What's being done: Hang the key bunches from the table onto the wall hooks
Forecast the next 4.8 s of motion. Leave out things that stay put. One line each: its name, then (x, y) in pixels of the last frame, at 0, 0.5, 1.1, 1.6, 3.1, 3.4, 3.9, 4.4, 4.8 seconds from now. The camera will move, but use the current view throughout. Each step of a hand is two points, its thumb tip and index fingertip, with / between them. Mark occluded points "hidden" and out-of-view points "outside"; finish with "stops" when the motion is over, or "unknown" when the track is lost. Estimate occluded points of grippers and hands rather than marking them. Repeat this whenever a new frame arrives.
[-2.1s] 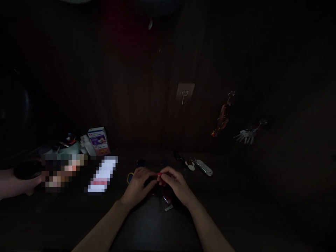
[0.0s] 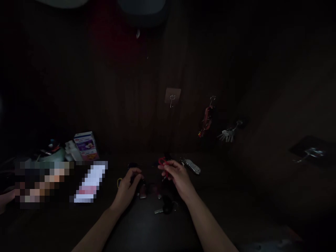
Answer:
keys on red cord: (163, 168) (195, 153) (213, 122) (214, 116) (209, 120) stops
left hand: (140, 174)/(141, 173) (142, 177)/(143, 176) (143, 178)/(144, 178) (143, 177)/(145, 177) (144, 178)/(145, 178) (138, 174)/(139, 172) (128, 171)/(128, 169) (136, 177)/(138, 176) (138, 179)/(140, 178)
right hand: (164, 165)/(165, 166) (194, 146)/(196, 147) (212, 114)/(213, 115) (212, 105)/(215, 106) (201, 149)/(204, 146) (191, 158)/(194, 155) (170, 181)/(169, 180) (172, 193)/(172, 198) (175, 201)/(169, 198)

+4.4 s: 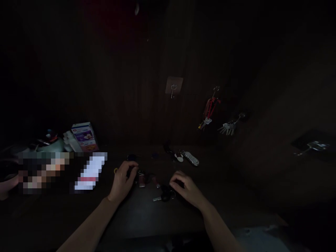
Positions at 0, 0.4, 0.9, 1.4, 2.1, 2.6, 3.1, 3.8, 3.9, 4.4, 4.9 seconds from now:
black-headed key with clip: (165, 195) (166, 195) (170, 188) (170, 188) (171, 186) (159, 180) (148, 183) (164, 173) (164, 173) (168, 172) (178, 167)
left hand: (135, 168)/(137, 166) (137, 170)/(139, 168) (138, 170)/(139, 168) (139, 171)/(142, 169) (141, 171)/(142, 170) (144, 173)/(148, 167) (145, 172)/(146, 171) (152, 180)/(157, 175) (151, 180)/(157, 175) (151, 180)/(157, 177) (150, 179)/(154, 178)
right hand: (170, 183)/(171, 187) (173, 190)/(168, 188) (180, 172)/(176, 171) (174, 178)/(168, 172) (172, 174)/(171, 173) (157, 172)/(157, 167) (150, 176)/(146, 173) (167, 162)/(167, 162) (168, 162)/(167, 162) (169, 161)/(170, 162) (180, 158)/(181, 158)

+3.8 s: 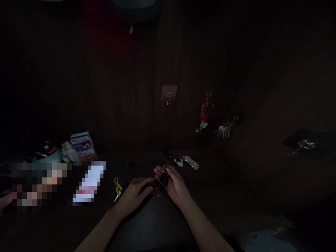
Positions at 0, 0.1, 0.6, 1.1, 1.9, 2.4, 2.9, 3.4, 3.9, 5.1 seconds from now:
black-headed key with clip: (164, 179) (165, 179) (168, 178) (178, 173) (266, 165) (266, 168) (271, 169) stops
black car key fob: (167, 155) (167, 155) (167, 155) (167, 155) (167, 155) (167, 155) (167, 155) (167, 155) (167, 158) (160, 176)
left hand: (152, 188)/(157, 182) (152, 188)/(157, 182) (152, 188)/(157, 184) (151, 186)/(155, 185) (152, 188)/(155, 187) (153, 187)/(156, 187) (152, 186)/(155, 186) (151, 185)/(154, 186) (150, 185)/(154, 187) (125, 170)/(128, 168)
right hand: (167, 168)/(166, 168) (167, 167)/(167, 168) (169, 167)/(169, 168) (179, 163)/(180, 163) (282, 156)/(282, 158) (282, 164)/(277, 163) (257, 173)/(248, 169) (192, 159)/(192, 157) (167, 172)/(162, 166) (169, 171)/(164, 171)

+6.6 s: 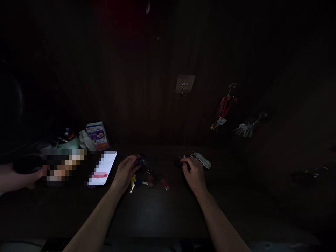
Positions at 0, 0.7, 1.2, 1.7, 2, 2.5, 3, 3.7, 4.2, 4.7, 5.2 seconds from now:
dark key with metal clasp: (143, 165) (140, 161) (148, 168) (153, 170) (156, 169) (150, 167) (150, 168) (177, 133) (184, 106) (180, 107) (181, 102)
left hand: (136, 157)/(136, 159) (134, 157)/(134, 158) (147, 162)/(145, 166) (151, 165)/(148, 170) (153, 167)/(151, 170) (151, 168)/(152, 167) (148, 164)/(147, 165) (144, 161)/(145, 161) (141, 158)/(143, 159) stops
right hand: (185, 163)/(180, 162) (156, 177)/(152, 173) (157, 172)/(153, 166) (158, 174)/(158, 173) (164, 168)/(161, 164) (152, 164)/(151, 159) (149, 167)/(149, 167) (178, 127)/(176, 131) (184, 98)/(184, 103) (180, 102)/(180, 107) (173, 132)/(174, 133)

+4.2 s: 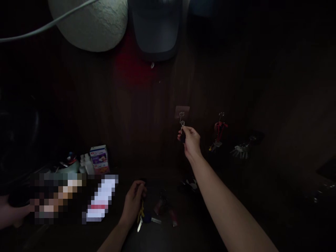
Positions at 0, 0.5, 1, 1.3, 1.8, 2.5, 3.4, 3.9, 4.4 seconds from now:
blue key fob: hidden hidden hidden hidden hidden (148, 196) (153, 194) (156, 194) (156, 195)
left hand: (143, 184)/(145, 185) (144, 183)/(145, 185) (141, 184)/(143, 184) (137, 184)/(138, 181) (137, 185)/(138, 182) (147, 193)/(150, 186) (150, 191)/(152, 192) (150, 191)/(151, 189) (149, 191)/(147, 186)
right hand: (183, 126)/(183, 129) (179, 128)/(180, 132) (174, 155)/(175, 156) (166, 177)/(164, 177) (156, 192)/(153, 184) (156, 196)/(151, 195) (157, 194)/(153, 191) (155, 198)/(151, 188) (155, 196)/(151, 193)

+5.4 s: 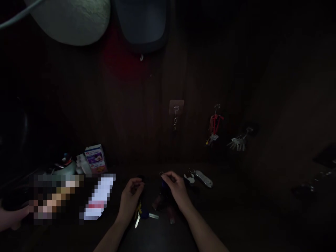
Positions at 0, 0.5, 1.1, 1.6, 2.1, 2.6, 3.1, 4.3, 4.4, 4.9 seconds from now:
blue key fob: (164, 182) (178, 146) (176, 125) (175, 127) (173, 130) stops
keys on yellow cord: (141, 213) (141, 213) (141, 213) (141, 213) (141, 213) (141, 213) (141, 213) (144, 197) stops
key bunch with maroon tags: (164, 206) (164, 206) (164, 206) (164, 206) (164, 206) (164, 206) (164, 206) (165, 203) (166, 202) (169, 200)
left hand: (144, 184)/(141, 181) (146, 184)/(143, 182) (146, 185)/(144, 182) (145, 185)/(144, 182) (143, 184)/(142, 181) (133, 181)/(132, 178) (130, 182)/(131, 179) (142, 189)/(142, 186) stops
right hand: (163, 174)/(162, 178) (178, 141)/(178, 143) (176, 119)/(177, 122) (176, 122)/(177, 127) (173, 141)/(174, 141) (167, 172)/(167, 173) (168, 186)/(167, 187) (172, 184)/(171, 180) (173, 182)/(174, 178) (181, 175)/(183, 172)

